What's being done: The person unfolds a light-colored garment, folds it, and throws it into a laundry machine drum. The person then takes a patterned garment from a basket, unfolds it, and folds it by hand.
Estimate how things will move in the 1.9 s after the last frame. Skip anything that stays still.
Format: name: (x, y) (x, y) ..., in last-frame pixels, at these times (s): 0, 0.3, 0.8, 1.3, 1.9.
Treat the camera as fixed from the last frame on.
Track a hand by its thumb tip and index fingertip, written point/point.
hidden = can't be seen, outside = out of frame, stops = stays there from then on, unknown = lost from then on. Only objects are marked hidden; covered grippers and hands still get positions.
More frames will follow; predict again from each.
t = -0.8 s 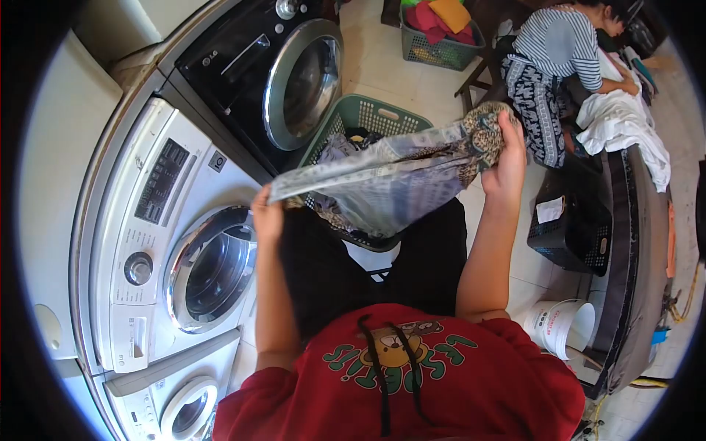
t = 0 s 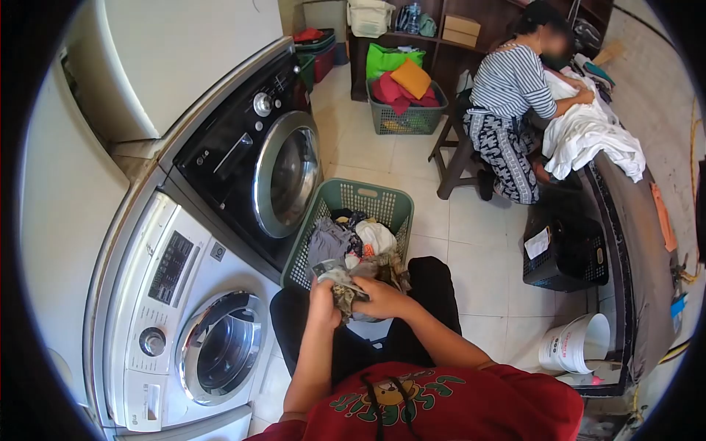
grey and brown patterned garment: (355, 284) (349, 294) (354, 282) (360, 278) (371, 276)
left hand: (329, 279)/(335, 267) (306, 286)/(306, 268) (283, 291)/(281, 275) (332, 287)/(332, 287) (334, 290)/(334, 296)
right hand: (357, 300)/(351, 278) (389, 263)/(379, 256) (418, 251)/(409, 250) (405, 252)/(402, 235) (421, 247)/(421, 234)

